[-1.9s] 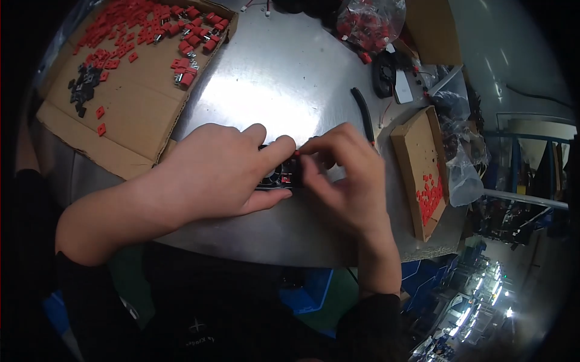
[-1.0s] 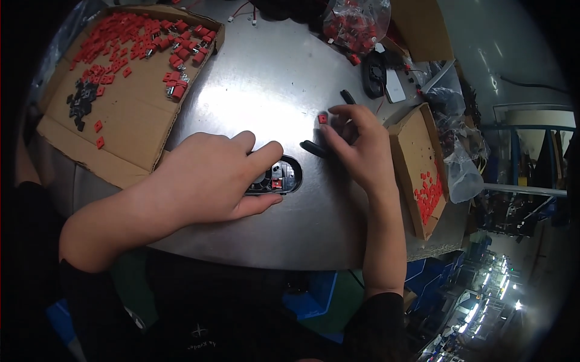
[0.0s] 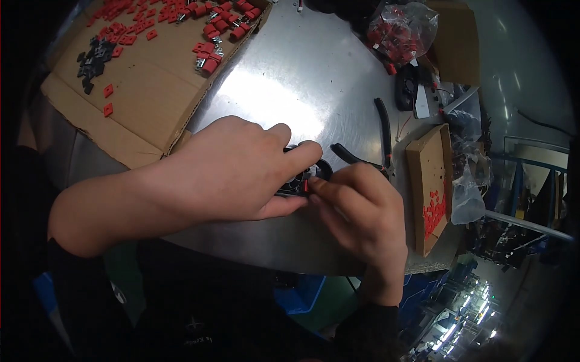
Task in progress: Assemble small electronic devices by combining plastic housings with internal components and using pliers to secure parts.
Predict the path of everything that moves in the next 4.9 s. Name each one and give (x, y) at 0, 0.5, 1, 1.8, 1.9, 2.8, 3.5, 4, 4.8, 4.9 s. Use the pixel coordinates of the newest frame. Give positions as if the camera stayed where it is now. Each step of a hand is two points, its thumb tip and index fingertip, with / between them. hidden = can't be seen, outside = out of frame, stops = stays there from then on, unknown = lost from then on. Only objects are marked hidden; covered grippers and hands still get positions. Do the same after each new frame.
black oval plastic housing: (299, 177) (299, 177) (301, 177) (308, 186) (309, 187) (304, 176) (319, 190) stops
black-handled cutting pliers: (375, 152) (375, 152) (375, 152) (351, 201) (343, 192) (317, 183) (306, 180) (302, 192) (282, 203) (299, 206)
left hand: (291, 199)/(290, 156) (290, 200)/(292, 155) (292, 200)/(293, 155) (294, 209)/(301, 159) (292, 211)/(302, 160) (286, 221)/(297, 169) (288, 219)/(297, 170) (288, 217)/(299, 170) (293, 211)/(303, 168) (296, 211)/(305, 169)
right hand: (319, 199)/(320, 186) (328, 218)/(322, 186) (372, 136)/(396, 96) (447, 311)/(440, 119) (472, 275)/(431, 103) (450, 287)/(393, 121) (469, 280)/(419, 88) (468, 278)/(428, 104) (470, 304)/(397, 142) (471, 305)/(399, 150)

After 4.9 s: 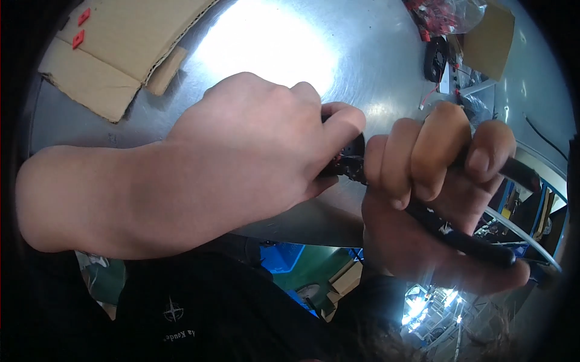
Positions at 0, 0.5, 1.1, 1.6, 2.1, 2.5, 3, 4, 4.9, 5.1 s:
black oval plastic housing: (346, 150) (321, 147) (330, 147) (331, 153) (339, 150) (346, 150) (350, 155) (349, 143) (337, 144) (334, 145)
small red square plate: hidden (328, 154) (331, 156) (328, 162) (336, 158) hidden hidden hidden hidden (339, 155)
black-handled cutting pliers: (421, 190) (444, 196) (429, 190) (421, 196) (423, 189) (423, 200) (416, 209) (442, 244) (456, 208) (482, 197)
left hand: (312, 173)/(333, 121) (287, 169)/(323, 116) (295, 174)/(324, 121) (298, 176)/(314, 125) (298, 174)/(320, 124) (312, 176)/(332, 115) (323, 172)/(317, 125) (301, 168)/(316, 130) (316, 169)/(312, 122) (319, 169)/(319, 119)
right hand: (523, 311)/(499, 132) (530, 298)/(519, 154) (514, 307)/(496, 138) (501, 306)/(502, 148) (500, 304)/(491, 148) (460, 335)/(486, 167) (476, 336)/(457, 142) (487, 276)/(390, 262) (515, 269)/(364, 235) (515, 278)/(548, 177)

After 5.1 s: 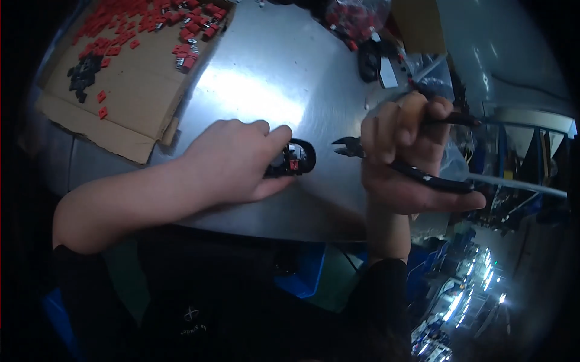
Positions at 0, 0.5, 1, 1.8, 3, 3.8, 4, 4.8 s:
black oval plastic housing: (288, 158) (290, 168) (296, 168) (293, 171) (298, 170) (298, 168) (296, 167) (291, 166)
small red square plate: (295, 165) (294, 173) hidden hidden (300, 177) (301, 173) stops
black-handled cutting pliers: (399, 152) (360, 193) (338, 192) (343, 178) (374, 176) (353, 190) (355, 201) (370, 192)
left hand: (282, 179)/(273, 143) (283, 186)/(282, 141) (283, 184)/(277, 138) (284, 182)/(276, 148) (284, 186)/(289, 144) (284, 184)/(283, 147) stops
right hand: (488, 214)/(442, 101) (425, 284)/(377, 158) (405, 294)/(355, 165) (452, 218)/(350, 172) (458, 223)/(367, 153) (416, 277)/(356, 175) (392, 292)/(346, 190) (439, 260)/(381, 169)

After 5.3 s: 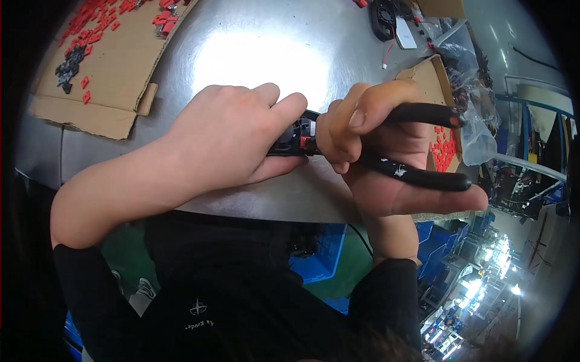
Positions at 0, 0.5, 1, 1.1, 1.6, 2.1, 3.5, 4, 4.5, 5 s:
black oval plastic housing: (292, 137) (298, 137) (296, 136) (296, 136) (294, 134) (304, 136) (314, 134) (305, 139) (308, 148) (313, 151)
small red square plate: (305, 142) hidden hidden hidden (310, 143) (317, 143) hidden (314, 146) (315, 152) (317, 157)
black-handled cutting pliers: (385, 145) (385, 134) (375, 178) (361, 161) (408, 132) (392, 166) (358, 98) (397, 166) (385, 174) (382, 188)
left hand: (289, 157)/(287, 111) (294, 153)/(312, 114) (289, 152)/(300, 126) (291, 156)/(298, 128) (281, 155)/(300, 106) (285, 158)/(297, 109) (291, 154)/(284, 112) (291, 164)/(289, 114) (290, 171)/(291, 119) (294, 175)/(292, 127)
right hand: (493, 229)/(368, 125) (505, 147)/(330, 112) (445, 202)/(300, 196) (498, 179)/(303, 187) (458, 106)/(376, 84) (467, 238)/(382, 124) (483, 99)/(354, 56) (468, 271)/(440, 132) (448, 283)/(394, 141) (423, 295)/(395, 143)

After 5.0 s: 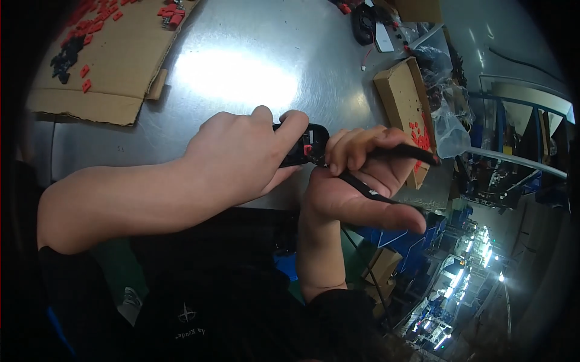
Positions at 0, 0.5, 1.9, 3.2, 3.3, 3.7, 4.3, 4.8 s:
black-handled cutting pliers: (372, 172) (377, 184) (357, 84) (347, 85) stops
black oval plastic housing: hidden hidden hidden (183, 157) (187, 187) (156, 232) (97, 219) (107, 225)
right hand: (416, 261)/(381, 134) (436, 271)/(393, 144) (398, 67)/(346, 51) (297, 97)/(335, 39) (264, 129)/(263, 73) (179, 208)/(186, 205) (143, 10)/outside (172, 42)/(165, 29)

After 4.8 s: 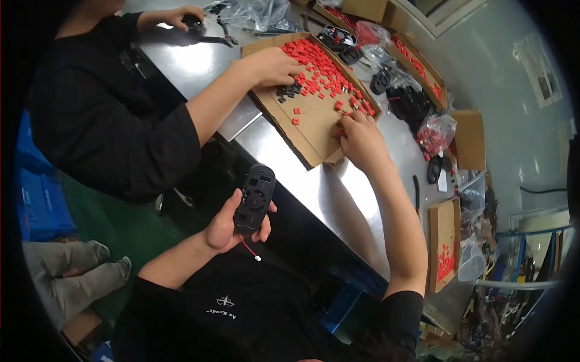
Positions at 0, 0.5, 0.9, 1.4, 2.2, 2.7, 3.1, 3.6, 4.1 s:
black oval plastic housing: (255, 199) (255, 207) (283, 207) (337, 192) (398, 185) (405, 192) (396, 216) (377, 230) (373, 236)
red switch with metal pins: hidden hidden (364, 111) (386, 197) (399, 196) (410, 200) (400, 222) (377, 236) (372, 240)
left hand: (232, 185)/(272, 210) (235, 195)/(272, 216) (264, 192)/(294, 215) (337, 212)/(338, 177) (397, 200)/(410, 166) (398, 207)/(409, 173) (388, 229)/(401, 198) (364, 240)/(380, 218) (355, 241)/(379, 222)
right hand: (344, 136)/(342, 124) (354, 133)/(355, 131) (361, 134)/(358, 130) (391, 200)/(386, 187) (400, 198)/(405, 195) (408, 209)/(416, 195) (399, 228)/(412, 217) (409, 244)/(417, 229) (370, 252)/(380, 238)

